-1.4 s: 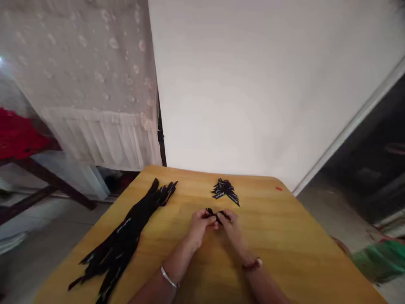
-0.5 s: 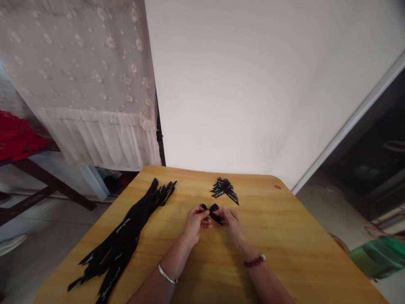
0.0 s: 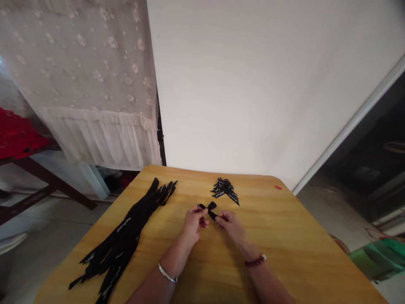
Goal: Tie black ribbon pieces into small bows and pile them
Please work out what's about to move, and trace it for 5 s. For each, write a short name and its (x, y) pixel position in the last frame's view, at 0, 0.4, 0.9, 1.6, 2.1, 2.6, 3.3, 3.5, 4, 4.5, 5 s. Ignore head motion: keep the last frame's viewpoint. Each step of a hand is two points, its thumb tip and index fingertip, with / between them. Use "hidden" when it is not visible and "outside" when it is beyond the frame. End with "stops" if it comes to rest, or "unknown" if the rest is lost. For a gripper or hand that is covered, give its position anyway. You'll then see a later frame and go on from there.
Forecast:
black ribbon bow with white lettering: (209, 209) (210, 210) (218, 219) (219, 221) (220, 223) (215, 218) stops
left hand: (209, 209)/(204, 211) (210, 210)/(205, 211) (219, 220)/(215, 219) (220, 225)/(220, 222) (222, 226)/(223, 224) (215, 216)/(213, 215) (215, 212)/(213, 214) (209, 206)/(211, 213) (217, 215)/(213, 216) stops
right hand: (215, 218)/(218, 222) (216, 219)/(216, 224) (224, 208)/(220, 214) (215, 217)/(217, 220) (218, 212)/(219, 219) (220, 209)/(219, 218) (216, 215)/(219, 220) (216, 214)/(219, 221) (225, 206)/(218, 215) (218, 211)/(220, 220) (218, 211)/(220, 220)

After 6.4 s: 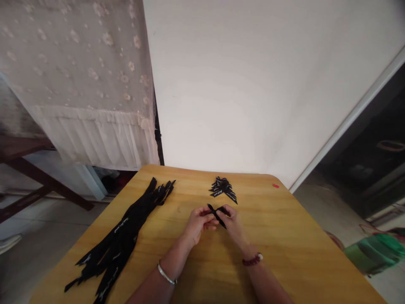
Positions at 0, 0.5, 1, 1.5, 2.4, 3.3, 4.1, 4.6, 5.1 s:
left hand: (215, 215)/(214, 211) (215, 215)/(212, 216) (213, 213)/(210, 212) (215, 215)/(212, 214) (212, 210)/(211, 213) (217, 215)/(215, 218) (210, 209)/(208, 216) (205, 204)/(205, 209) (214, 215)/(213, 213)
right hand: (217, 211)/(220, 216) (216, 210)/(220, 219) (226, 204)/(222, 214) (218, 209)/(219, 217) (217, 211)/(221, 219) (216, 212)/(217, 218) (216, 213)/(218, 216) (219, 212)/(221, 213) (216, 215)/(217, 217)

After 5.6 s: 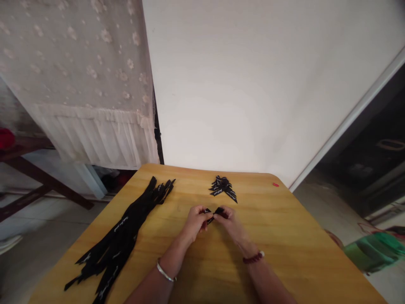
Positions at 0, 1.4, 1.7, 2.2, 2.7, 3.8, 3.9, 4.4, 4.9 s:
left hand: (213, 213)/(209, 215) (211, 208)/(210, 212) (216, 213)/(213, 213) (210, 208)/(205, 209) (209, 208)/(205, 210) (209, 206)/(208, 211) (208, 206)/(208, 211) (207, 204)/(209, 211) (213, 212)/(210, 214)

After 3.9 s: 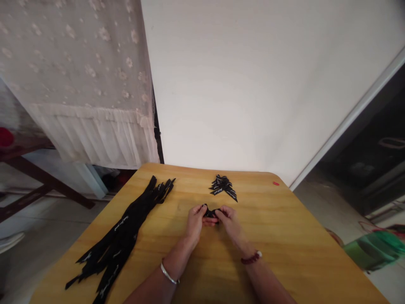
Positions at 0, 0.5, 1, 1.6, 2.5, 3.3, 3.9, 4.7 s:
left hand: (208, 205)/(208, 210) (207, 203)/(209, 210) (213, 211)/(210, 213) (212, 210)/(209, 209) (207, 204)/(206, 207) (214, 212)/(210, 213) (212, 210)/(207, 212) (206, 201)/(210, 210)
right hand: (215, 210)/(218, 218) (216, 209)/(220, 217) (218, 207)/(217, 215) (215, 213)/(218, 219) (217, 211)/(220, 216) (220, 205)/(218, 215) (221, 206)/(217, 209) (216, 210)/(221, 217)

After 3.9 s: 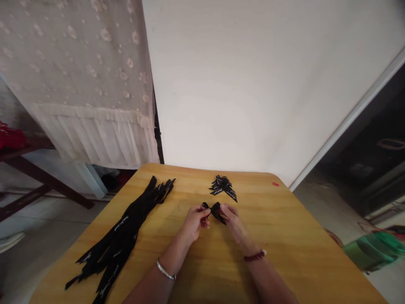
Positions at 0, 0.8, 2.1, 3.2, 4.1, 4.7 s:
black ribbon bow with white lettering: (213, 210) (214, 213) (214, 213) (215, 212) (223, 205) (214, 212)
left hand: (212, 210)/(207, 212) (206, 202)/(210, 210) (211, 210)/(208, 210) (215, 214)/(211, 213) (208, 206)/(206, 211) (216, 212)/(212, 212)
right hand: (221, 206)/(216, 209) (216, 210)/(221, 217) (218, 207)/(220, 216) (222, 205)/(222, 214) (226, 205)/(228, 209) (215, 211)/(218, 217)

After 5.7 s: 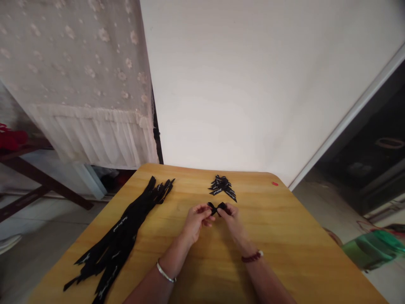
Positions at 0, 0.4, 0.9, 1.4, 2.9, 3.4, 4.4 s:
black ribbon bow with white lettering: (216, 209) (213, 210) (209, 208) (207, 206) (214, 213) (216, 209) (208, 207)
right hand: (218, 208)/(220, 213) (214, 211)/(216, 214) (213, 213)/(216, 219) (214, 213)/(216, 221) (214, 214)/(214, 216) (217, 210)/(219, 212) (213, 214)/(216, 217)

